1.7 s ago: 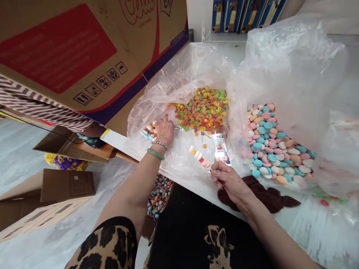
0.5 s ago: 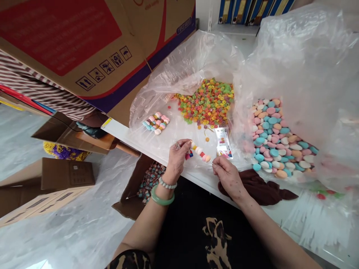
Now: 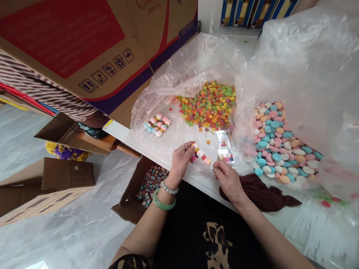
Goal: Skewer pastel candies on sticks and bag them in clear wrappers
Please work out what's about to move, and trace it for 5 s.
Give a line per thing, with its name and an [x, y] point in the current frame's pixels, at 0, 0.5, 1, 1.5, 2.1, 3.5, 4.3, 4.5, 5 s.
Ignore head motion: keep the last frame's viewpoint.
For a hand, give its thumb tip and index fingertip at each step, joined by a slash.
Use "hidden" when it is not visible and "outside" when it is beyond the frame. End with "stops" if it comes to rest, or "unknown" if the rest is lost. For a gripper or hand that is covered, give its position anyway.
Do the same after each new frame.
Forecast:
pastel candy skewer: [201, 155] [206, 163] [210, 156] [212, 156] [211, 154] hidden [211, 153] [211, 152] [211, 164]
clear printed wrapper: [193, 158] [191, 159] [189, 159] [196, 160] [206, 169] [202, 166] [210, 170] [211, 170] [192, 152]
left hand: [195, 147]/[196, 145] [199, 156]/[202, 156] [187, 149]/[190, 144] [206, 154]/[217, 155] [211, 164]/[210, 166] [212, 162]/[213, 165] [213, 159]/[212, 165] [213, 158]/[213, 162] [188, 146]/[192, 148]
right hand: [216, 171]/[217, 176] [211, 171]/[212, 174] [214, 173]/[216, 171] [211, 173]/[212, 167] [213, 173]/[214, 166] unknown

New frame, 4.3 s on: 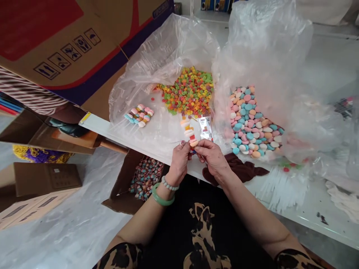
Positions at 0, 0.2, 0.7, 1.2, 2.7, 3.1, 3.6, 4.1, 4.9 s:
pastel candy skewer: [190, 134] [190, 134] [191, 145] stops
clear printed wrapper: [190, 151] [191, 151] [173, 136] [172, 135] [171, 132] [178, 132] [175, 131] [174, 136] [176, 136]
left hand: [193, 140]/[193, 146] [192, 140]/[193, 144] [168, 131]/[173, 133] [178, 137]/[182, 136] [177, 136]/[178, 133] [189, 142]/[188, 140] [180, 131]/[180, 131] [180, 134]/[182, 138] [190, 141]/[192, 145]
right hand: [196, 147]/[199, 149] [196, 146]/[199, 149] [203, 156]/[202, 160] [202, 157]/[200, 160] [200, 155]/[201, 158] [195, 158]/[198, 157] [201, 152]/[200, 157] [203, 153]/[199, 160] [197, 156]/[199, 155]

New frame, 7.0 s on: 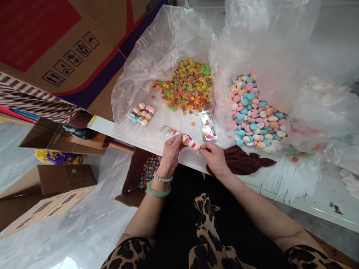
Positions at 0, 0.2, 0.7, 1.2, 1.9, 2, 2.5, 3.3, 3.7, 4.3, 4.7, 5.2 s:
clear printed wrapper: [175, 134] [175, 134] [176, 136] [178, 131] [170, 129] [167, 131] [174, 132] [180, 133] [178, 132] [184, 136] [181, 133] [181, 137]
left hand: [183, 134]/[186, 138] [181, 134]/[186, 137] [183, 134]/[190, 138] [185, 136]/[185, 136] [177, 132]/[174, 130] [175, 132]/[171, 132] [183, 136]/[181, 133] [186, 133]/[189, 134] [184, 133]/[192, 135] [198, 138]/[203, 139] [185, 134]/[184, 138] [180, 134]/[178, 141]

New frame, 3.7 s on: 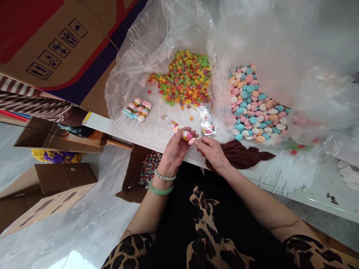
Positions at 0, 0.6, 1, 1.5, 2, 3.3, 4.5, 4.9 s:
clear printed wrapper: [176, 127] [182, 132] [179, 129] [179, 132] [175, 130] [181, 135] [179, 126] [179, 125]
left hand: [182, 128]/[190, 130] [196, 133]/[201, 134] [183, 129]/[182, 134] [178, 129]/[176, 136] [170, 126]/[175, 129] [193, 144]/[194, 150] [186, 136]/[187, 147] [185, 136]/[187, 144]

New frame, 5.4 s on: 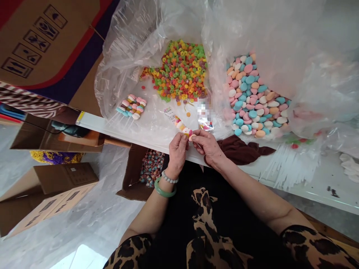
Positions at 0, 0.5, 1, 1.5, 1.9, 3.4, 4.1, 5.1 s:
pastel candy skewer: [185, 130] [183, 131] [186, 129] [186, 131] [184, 133] [182, 133] [183, 132] [173, 129]
clear printed wrapper: [177, 123] [175, 126] [179, 121] [177, 122] [175, 123] [176, 129] [176, 130] [169, 127]
left hand: [186, 135]/[186, 145] [188, 136]/[186, 146] [189, 136]/[188, 137] [188, 137]/[187, 130] [177, 135]/[178, 129] [179, 127]/[185, 130] [180, 127]/[187, 130] [171, 124]/[181, 128]
right hand: [191, 137]/[193, 138] [192, 136]/[193, 139] [192, 135]/[193, 138] [193, 137]/[193, 138] [191, 138]/[191, 140] [192, 138]/[192, 139] [192, 139]/[191, 141] [186, 140]/[186, 144]

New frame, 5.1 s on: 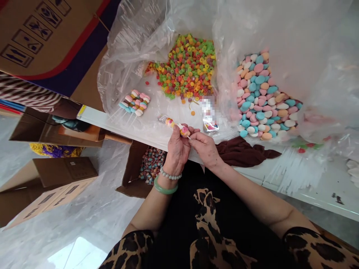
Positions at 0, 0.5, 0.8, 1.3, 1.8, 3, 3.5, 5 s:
pastel candy skewer: [178, 128] [177, 127] [182, 122] [178, 124] [174, 128] [169, 133] [191, 135] [179, 125]
clear printed wrapper: [174, 126] [174, 124] [179, 120] [178, 123] [174, 128] [169, 133] [190, 132] [179, 124]
left hand: [175, 123]/[186, 127] [175, 123]/[184, 127] [182, 124]/[188, 125] [187, 128]/[189, 129] [185, 129]/[183, 133] [193, 135]/[193, 133] [207, 149]/[209, 146] [176, 144]/[178, 147]
right hand: [190, 140]/[190, 143] [187, 139]/[184, 140] [191, 135]/[188, 136] [192, 137]/[189, 140] [192, 140]/[192, 146] [196, 133]/[196, 136] [196, 150]/[203, 156] [173, 130]/[174, 128]

